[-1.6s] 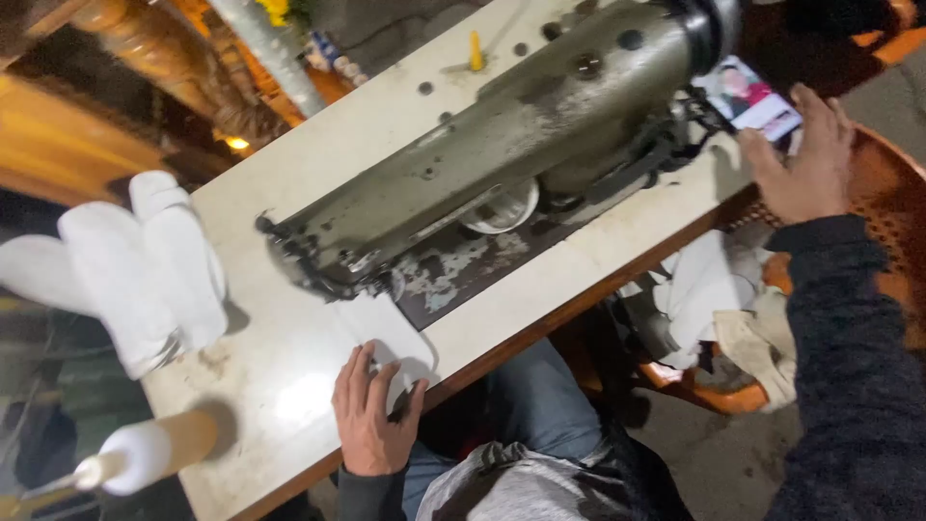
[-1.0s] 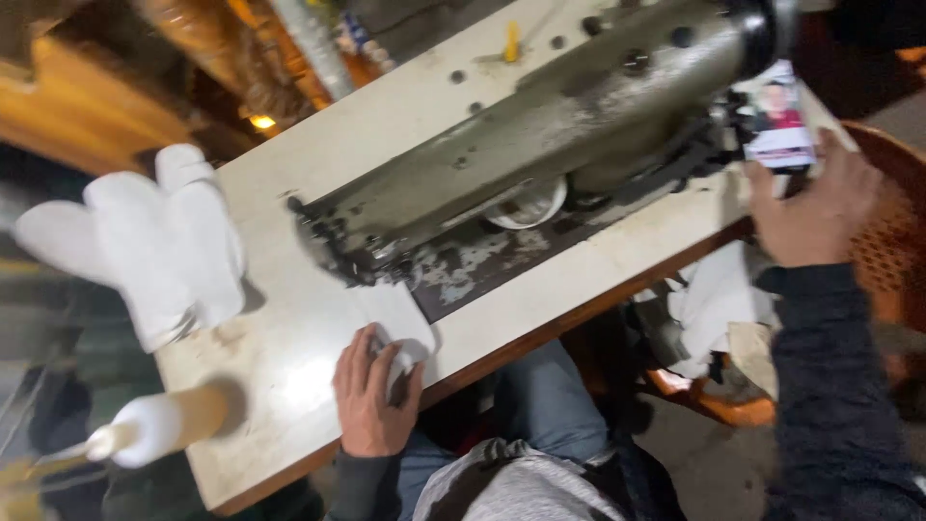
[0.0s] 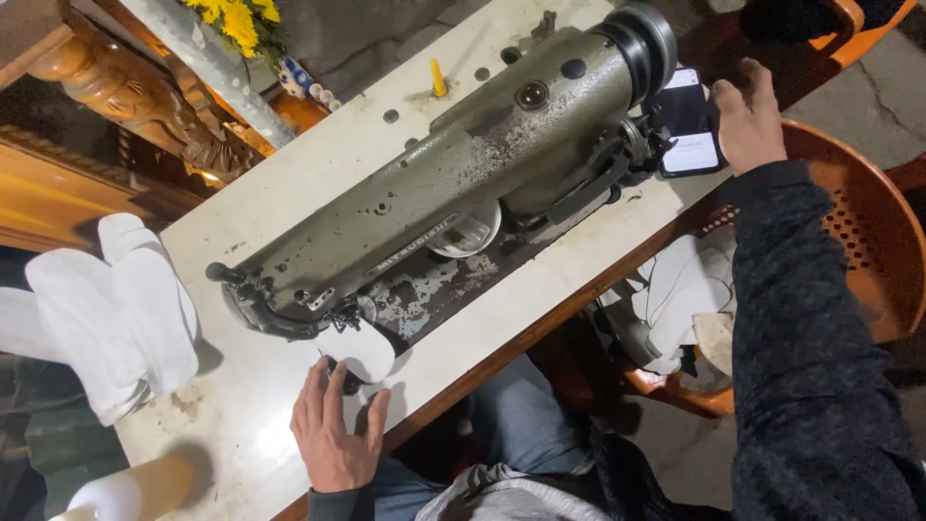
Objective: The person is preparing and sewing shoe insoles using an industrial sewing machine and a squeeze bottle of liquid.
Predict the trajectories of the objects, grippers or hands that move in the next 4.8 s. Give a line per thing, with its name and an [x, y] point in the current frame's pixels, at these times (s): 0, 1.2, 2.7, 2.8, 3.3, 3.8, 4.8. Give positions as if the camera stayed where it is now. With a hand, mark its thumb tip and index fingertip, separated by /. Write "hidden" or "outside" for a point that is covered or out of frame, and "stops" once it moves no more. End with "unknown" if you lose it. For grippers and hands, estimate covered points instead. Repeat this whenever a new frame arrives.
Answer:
white insole: [352, 342] [353, 325] [333, 323] [297, 306] stops
white insole: hidden hidden [574, 375] [450, 403] [389, 424] [409, 416] [405, 415]
left hand: [386, 395]/[343, 367] [385, 368]/[330, 338] [376, 402]/[326, 372] [377, 403]/[322, 373] [372, 419]/[370, 381] [364, 416]/[373, 374] [336, 330]/[317, 307]
right hand: [722, 83]/[737, 61] [834, 151]/[828, 139] [653, 465]/[632, 416] [517, 500]/[508, 469] [428, 481]/[403, 425] [412, 396]/[386, 395] [405, 390]/[391, 392]

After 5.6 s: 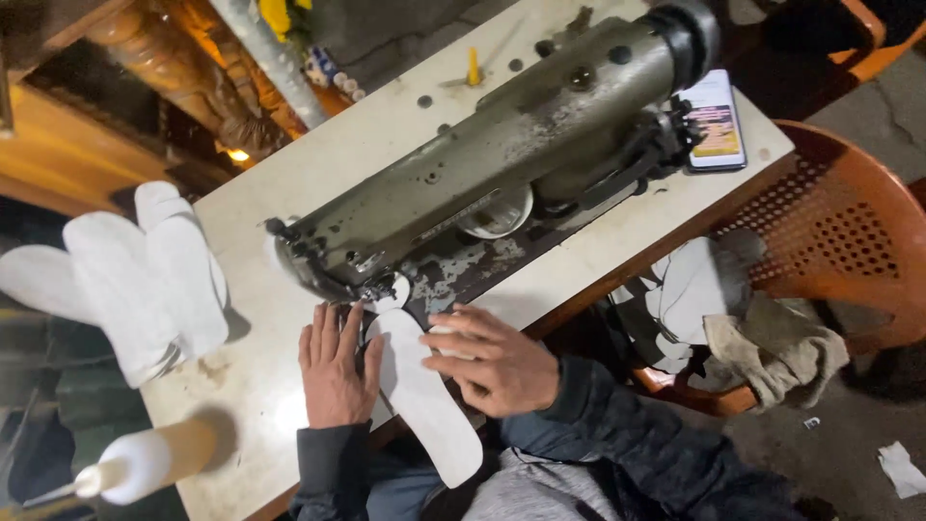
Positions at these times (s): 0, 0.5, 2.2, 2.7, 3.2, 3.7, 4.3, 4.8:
white insole: [311, 284] [303, 282] hidden hidden hidden [299, 251] [290, 250] [275, 260]
white insole: [421, 398] [424, 397] hidden hidden [391, 353] [412, 362] [399, 346] [409, 354]
right hand: [459, 365]/[427, 359] outside [710, 3]/outside outside [539, 320]/[527, 307] [427, 342]/[404, 338] [409, 332]/[383, 325] [426, 330]/[413, 325]

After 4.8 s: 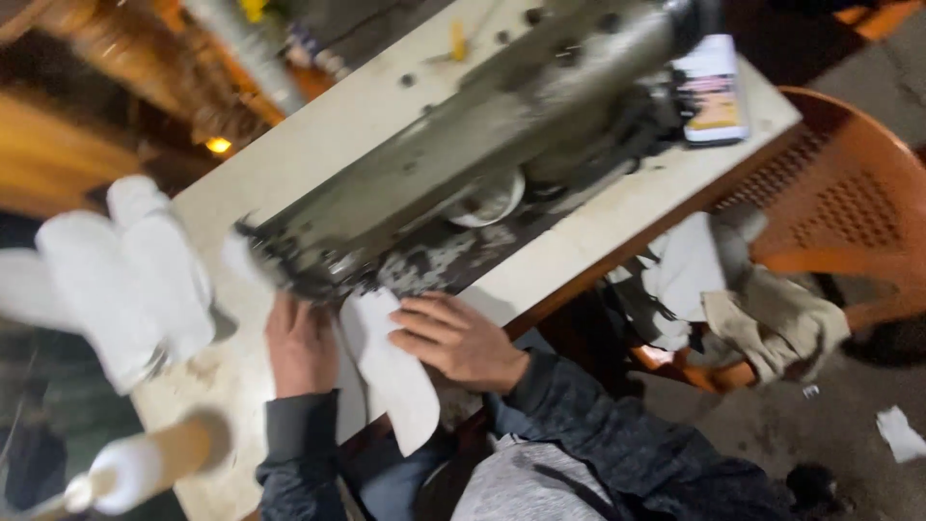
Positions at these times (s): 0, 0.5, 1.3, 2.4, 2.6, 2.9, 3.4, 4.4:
white insole: [253, 269] [236, 268] [253, 279] [153, 278] [180, 255] stops
white insole: [392, 369] [408, 362] [381, 364] [377, 350] [379, 356] [381, 352] [374, 327] [377, 334]
left hand: [322, 313]/[316, 295] [305, 320]/[294, 300] [297, 336]/[259, 317] [171, 328]/[132, 318] [148, 348]/[58, 363] [390, 410]/[359, 376] [422, 376]/[390, 349] [417, 382]/[381, 355]
right hand: [409, 344]/[396, 338] [424, 347]/[412, 336] [408, 352]/[377, 355] [425, 375]/[392, 362] [425, 374]/[393, 361] [431, 385]/[399, 363] [514, 382]/[509, 349] [689, 83]/[739, 55]

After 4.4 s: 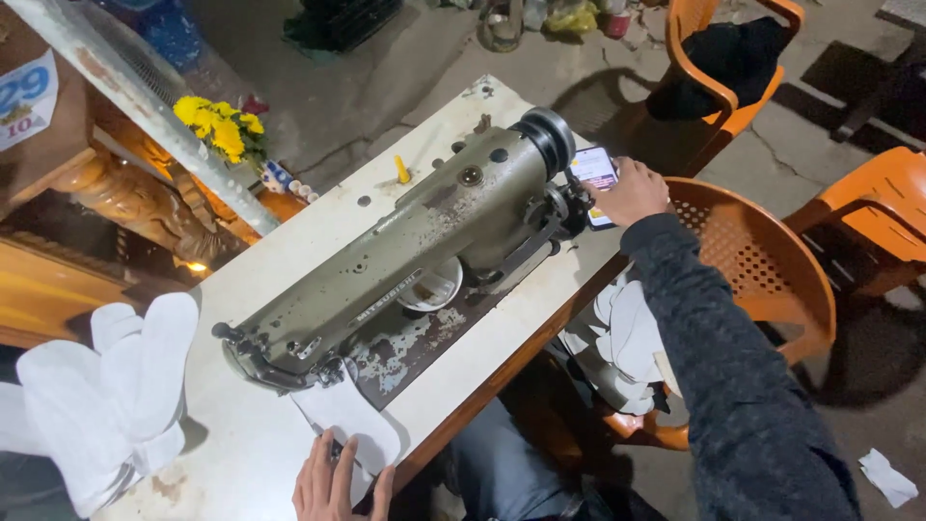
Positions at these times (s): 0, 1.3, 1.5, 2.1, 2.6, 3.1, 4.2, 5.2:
smartphone: [599, 187] [616, 186] [620, 186] [611, 189] [611, 191] [610, 191] [621, 190] [611, 197]
white insole: [349, 420] [338, 410] [334, 408] [339, 408] [338, 406] [333, 401] [323, 392] [323, 387]
left hand: [390, 464]/[354, 440] [371, 455]/[340, 433] [368, 455]/[337, 433] [366, 455]/[334, 433] [370, 446]/[332, 428] [362, 440]/[326, 422] [346, 428]/[314, 413] [346, 426]/[310, 405]
right hand: [587, 181]/[620, 159] [596, 183]/[618, 155] [600, 181]/[626, 157] [596, 190]/[627, 169] [593, 189]/[629, 169] [592, 189]/[628, 169] [608, 187]/[640, 169] [596, 191]/[634, 174]

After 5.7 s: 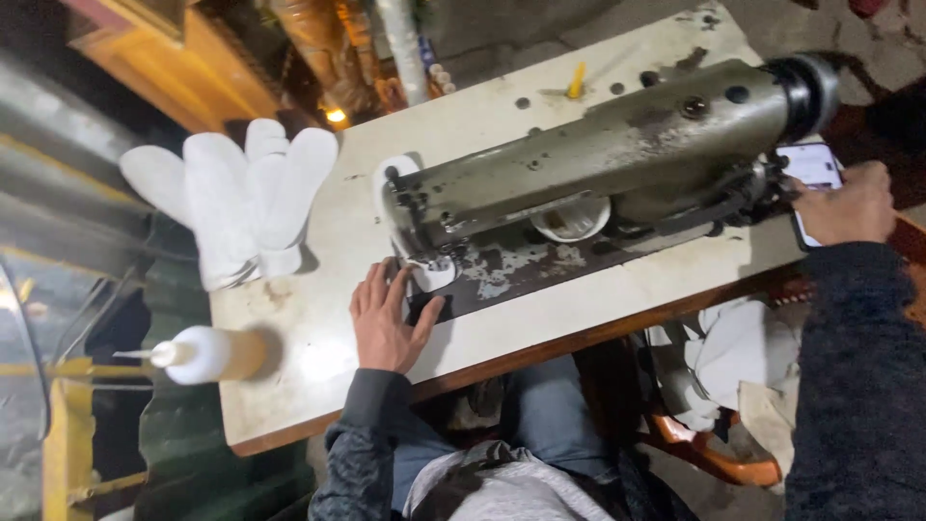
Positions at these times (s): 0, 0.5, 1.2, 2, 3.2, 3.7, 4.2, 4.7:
white insole: [412, 232] [391, 226] [376, 247] [376, 299] [436, 328] [437, 324] [440, 320] [443, 312]
left hand: [439, 300]/[409, 268] [400, 280]/[395, 243] [412, 289]/[401, 265] [413, 317]/[400, 294] [461, 406]/[438, 351] [459, 401]/[434, 348] [459, 393]/[436, 344] [457, 386]/[438, 339]

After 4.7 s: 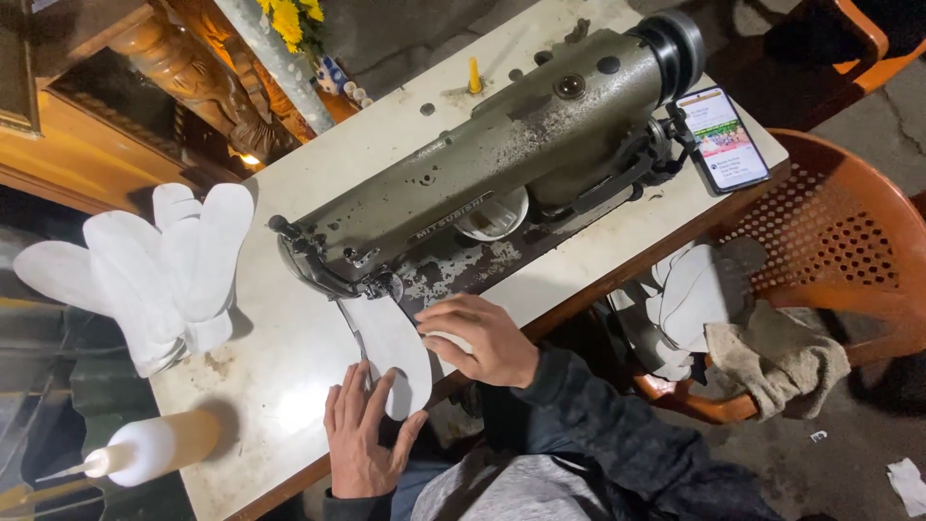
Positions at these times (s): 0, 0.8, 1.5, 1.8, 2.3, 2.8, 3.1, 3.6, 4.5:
white insole: [388, 347] [390, 341] [386, 336] [383, 334] [379, 332] [377, 329] [373, 325] [376, 322] [373, 317]
left hand: [422, 416]/[392, 373] [421, 405]/[389, 363] [416, 392]/[386, 355] [410, 387]/[382, 351] [402, 380]/[375, 349] [396, 379]/[369, 345] [393, 378]/[370, 347] [389, 374]/[371, 346] [376, 367]/[368, 340]
right hand: [430, 344]/[424, 330] [420, 339]/[416, 320] [417, 349]/[409, 327] [417, 352]/[405, 325] [411, 364]/[403, 337] [407, 375]/[393, 325] [410, 370]/[402, 326] [415, 368]/[407, 327] [719, 182]/[777, 140]

